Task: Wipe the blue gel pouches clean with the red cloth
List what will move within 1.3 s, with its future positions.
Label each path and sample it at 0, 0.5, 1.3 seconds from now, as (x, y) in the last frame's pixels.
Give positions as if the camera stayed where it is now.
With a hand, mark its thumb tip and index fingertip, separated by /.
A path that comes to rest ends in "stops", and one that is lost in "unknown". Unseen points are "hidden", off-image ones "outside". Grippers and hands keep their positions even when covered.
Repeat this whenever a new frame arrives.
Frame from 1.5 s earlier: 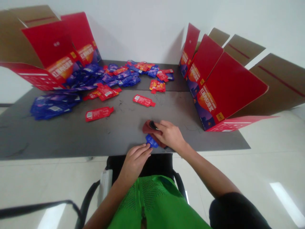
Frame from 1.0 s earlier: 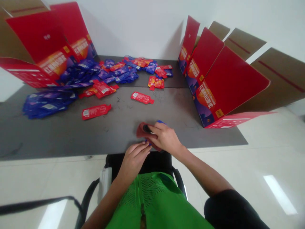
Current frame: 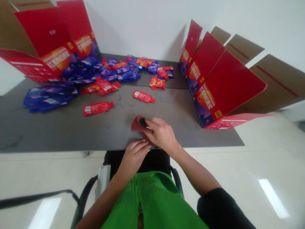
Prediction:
red cloth: (140, 127) (169, 114) (180, 116)
left hand: (148, 151)/(152, 146) (151, 150)/(154, 143) (158, 131)/(154, 131)
right hand: (146, 128)/(145, 122) (170, 113)/(171, 109) (181, 116)/(182, 112)

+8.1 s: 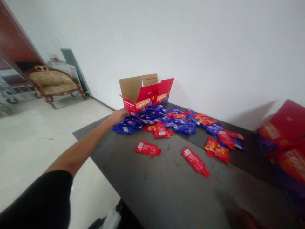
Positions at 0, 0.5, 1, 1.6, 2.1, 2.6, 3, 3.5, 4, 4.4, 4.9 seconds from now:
red cloth: hidden hidden outside outside outside outside outside outside outside (208, 203) (192, 190)
blue gel pouch: hidden hidden hidden hidden hidden (195, 130) (204, 218) (192, 213) (185, 212) (184, 212) (183, 213)
left hand: (127, 115)/(129, 115) (124, 115)/(129, 115) (152, 121)/(150, 125) (190, 132)/(189, 128) (188, 130)/(185, 126) (195, 124)/(192, 123) (210, 194)/(203, 202) (190, 210)/(187, 186) outside outside outside

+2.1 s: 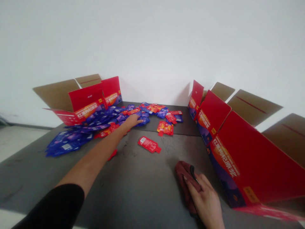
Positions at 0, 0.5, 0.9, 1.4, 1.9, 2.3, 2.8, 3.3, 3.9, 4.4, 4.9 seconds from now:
red cloth: (186, 180) (187, 181) (187, 180) (187, 179) (185, 178) (149, 172) (145, 169) (147, 165) (127, 193) (127, 195) (128, 196)
blue gel pouch: hidden (143, 119) (152, 184) (145, 187) (140, 190) (140, 190) (140, 192) (140, 190) (147, 176) stops
left hand: (143, 121)/(140, 119) (141, 114)/(140, 114) (154, 164)/(152, 174) (142, 186)/(141, 169) outside/(137, 215) outside/(137, 207) outside/(139, 213) outside/(138, 214) outside/(135, 216) stops
right hand: (189, 180)/(188, 174) (188, 180)/(188, 173) (188, 179)/(190, 173) (187, 179)/(190, 173) (185, 178)/(188, 172) (153, 176)/(155, 169) (145, 172)/(145, 164) (146, 170)/(148, 161) (133, 194)/(134, 182) (133, 197)/(133, 185) (132, 200)/(133, 186)

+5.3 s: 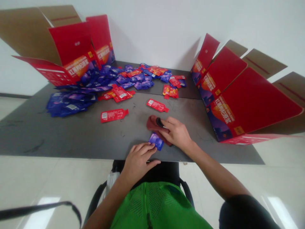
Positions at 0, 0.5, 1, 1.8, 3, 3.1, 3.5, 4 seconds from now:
red cloth: (156, 127) (171, 116) (185, 120) (186, 120) (171, 122) (169, 123) (166, 128) (160, 140)
blue gel pouch: (156, 141) (159, 136) (160, 137) (171, 135) (169, 137) (168, 139) (168, 139) (172, 130)
left hand: (159, 161)/(157, 150) (162, 157)/(159, 148) (167, 130)/(162, 123) (165, 161)/(169, 148) (168, 162)/(169, 154) stops
right hand: (159, 130)/(157, 123) (173, 115)/(173, 111) (187, 120)/(186, 117) (188, 119)/(187, 117) (172, 124)/(172, 119) (171, 126)/(171, 120) (166, 130)/(166, 123) (164, 142)/(162, 134)

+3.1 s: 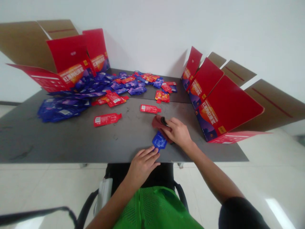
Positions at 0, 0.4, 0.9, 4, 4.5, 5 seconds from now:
red cloth: (161, 125) (158, 130) (151, 142) hidden (177, 123) (176, 123)
blue gel pouch: (160, 140) (159, 140) (163, 132) hidden hidden hidden
left hand: (160, 162)/(160, 155) (160, 162)/(161, 155) (160, 162)/(160, 155) (50, 87)/(57, 88) (131, 109)/(124, 114) (146, 92)/(144, 88)
right hand: (162, 128)/(162, 123) (158, 132)/(158, 125) (156, 143)/(154, 135) unknown

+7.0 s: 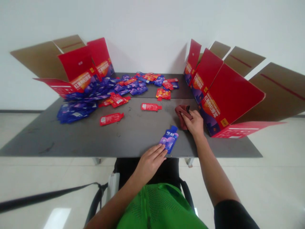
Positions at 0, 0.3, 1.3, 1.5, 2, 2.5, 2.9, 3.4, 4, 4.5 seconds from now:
red cloth: (183, 115) (161, 132) (158, 143) (169, 125) (170, 124) (170, 124) (168, 126) (168, 126) (170, 122) (169, 123)
blue gel pouch: (169, 140) (166, 147) (171, 131) (168, 141) stops
right hand: (183, 114)/(184, 111) (166, 134)/(165, 129) (163, 141)/(162, 135) (170, 129)/(170, 123) (171, 127)/(171, 123) (169, 128)/(170, 123) (169, 130)/(169, 125) (168, 129)/(168, 123) (171, 125)/(172, 120) (170, 125)/(171, 121)

